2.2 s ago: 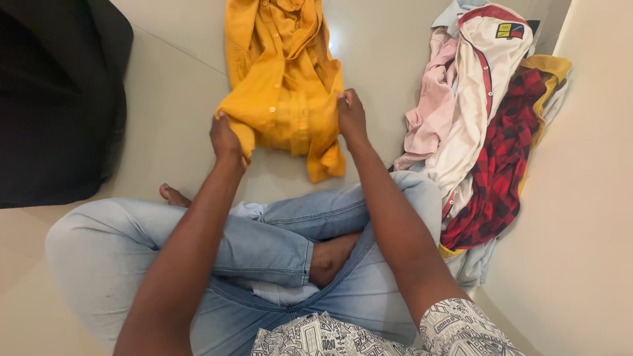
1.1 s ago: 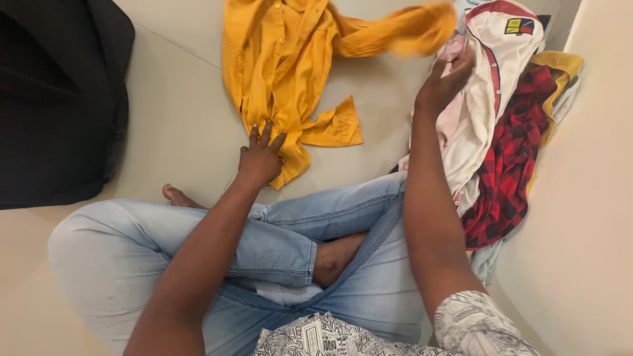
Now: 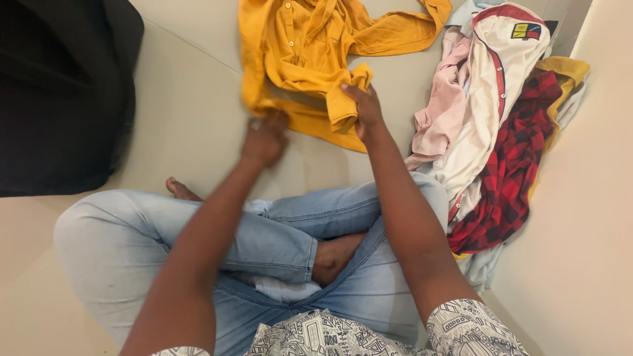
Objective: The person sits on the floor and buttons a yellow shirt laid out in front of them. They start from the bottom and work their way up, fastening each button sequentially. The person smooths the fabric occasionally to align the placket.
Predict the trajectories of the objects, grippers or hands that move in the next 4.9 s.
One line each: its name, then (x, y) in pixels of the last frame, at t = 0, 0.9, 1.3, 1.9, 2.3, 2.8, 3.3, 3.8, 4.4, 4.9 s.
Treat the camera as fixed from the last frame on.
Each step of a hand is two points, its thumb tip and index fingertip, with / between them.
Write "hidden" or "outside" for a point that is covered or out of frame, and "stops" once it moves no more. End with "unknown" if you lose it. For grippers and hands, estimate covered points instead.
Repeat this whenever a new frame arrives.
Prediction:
yellow button-up shirt: (302, 61) (303, 78) (301, 80) (299, 83) (297, 84) (300, 87) (298, 92) (303, 87) (295, 87) (293, 86)
left hand: (286, 139)/(285, 116) (286, 119)/(274, 117) (285, 116)/(297, 121) (263, 112)/(267, 112) (270, 128)/(269, 113) (268, 135)/(261, 139) (264, 125)/(264, 103) (258, 101)/(247, 78) (237, 83)/(227, 60) (279, 105)/(276, 98)
right hand: (345, 86)/(346, 76) (348, 113)/(361, 113) (333, 127)/(328, 114) (348, 118)/(354, 121) (344, 135)/(345, 127) (339, 128)/(347, 124) (322, 135)/(328, 131) (313, 155)/(324, 155) (310, 140)/(322, 135) (319, 169)/(333, 163)

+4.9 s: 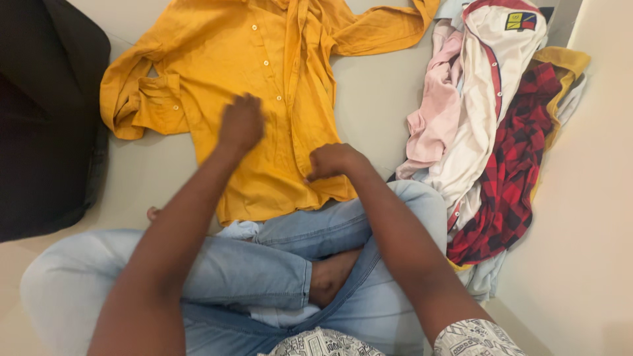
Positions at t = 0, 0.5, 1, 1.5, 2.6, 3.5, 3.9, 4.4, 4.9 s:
left hand: (261, 118)/(257, 110) (306, 212)/(305, 191) (281, 183)/(283, 179) (219, 153)/(194, 155) (208, 147)/(203, 149) (213, 149)/(198, 150) (205, 168)/(180, 153) (285, 199)/(253, 142) (236, 99)/(212, 83)
right hand: (309, 186)/(323, 177) (346, 166)/(344, 154) (323, 186)/(319, 169) (342, 110)/(347, 112) (345, 99)/(342, 105) (363, 129)/(370, 125) (379, 136)/(392, 132) (319, 195)/(322, 177) (307, 165)/(311, 145)

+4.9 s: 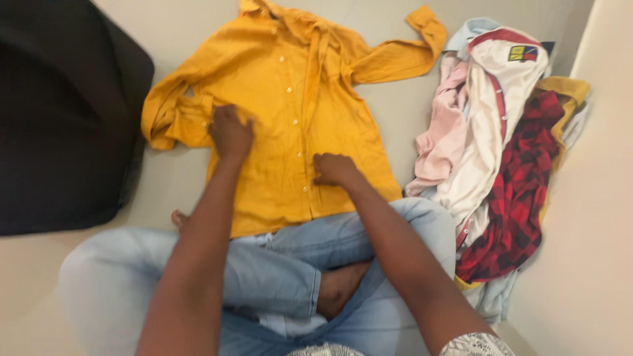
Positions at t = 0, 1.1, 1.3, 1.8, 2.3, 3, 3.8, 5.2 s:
left hand: (252, 121)/(233, 106) (241, 79)/(235, 75) (204, 45)/(184, 22) (304, 62)/(299, 47) (276, 36)/(262, 20) (305, 51)/(288, 32) (386, 57)/(378, 24) (287, 38)/(289, 35)

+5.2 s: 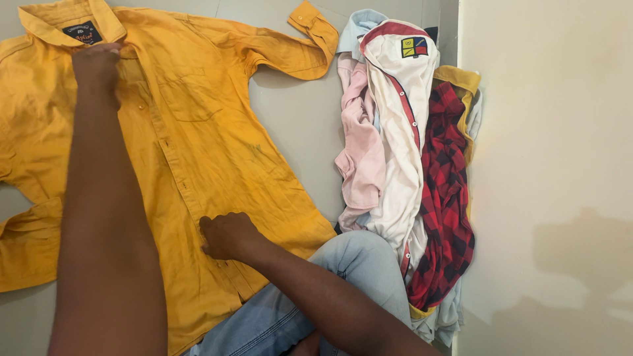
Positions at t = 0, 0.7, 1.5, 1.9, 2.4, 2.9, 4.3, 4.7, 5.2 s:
yellow button-up shirt: (166, 170) (168, 172) (186, 135) (177, 138) (165, 160) (134, 190) (140, 198) (137, 198) (141, 194)
left hand: (119, 52)/(122, 46) (104, 56)/(82, 36) (169, 228)/(121, 169) (154, 218)/(109, 182) (23, 211)/(23, 210) (127, 255)/(107, 239) (184, 276)/(180, 268) (185, 275)/(181, 270) (188, 267)/(185, 266)
right hand: (203, 249)/(212, 229) (204, 241)/(214, 225) (303, 162)/(324, 135) (286, 162)/(295, 139) (265, 264)/(270, 242) (243, 261)/(254, 239) (193, 272)/(200, 256) (203, 259)/(205, 251) (203, 260)/(199, 258)

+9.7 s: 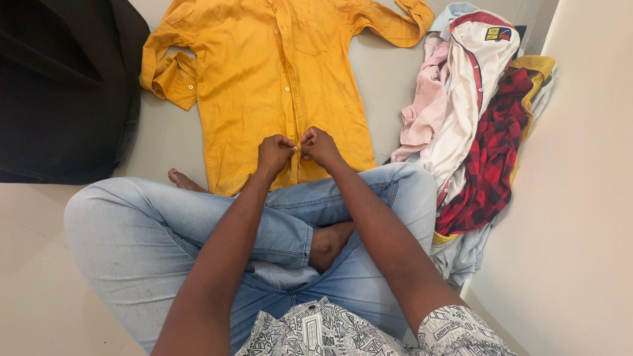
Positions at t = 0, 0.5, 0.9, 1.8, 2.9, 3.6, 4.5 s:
left hand: (294, 149)/(291, 147) (293, 150)/(291, 147) (294, 150)/(292, 148) (293, 147)/(290, 149) (292, 149)/(286, 142) (287, 149)/(284, 143) (300, 172)/(261, 129)
right hand: (301, 148)/(303, 142) (301, 149)/(303, 143) (302, 147)/(303, 141) (300, 150)/(304, 143) (298, 151)/(298, 147) (293, 169)/(303, 161) (313, 158)/(335, 117)

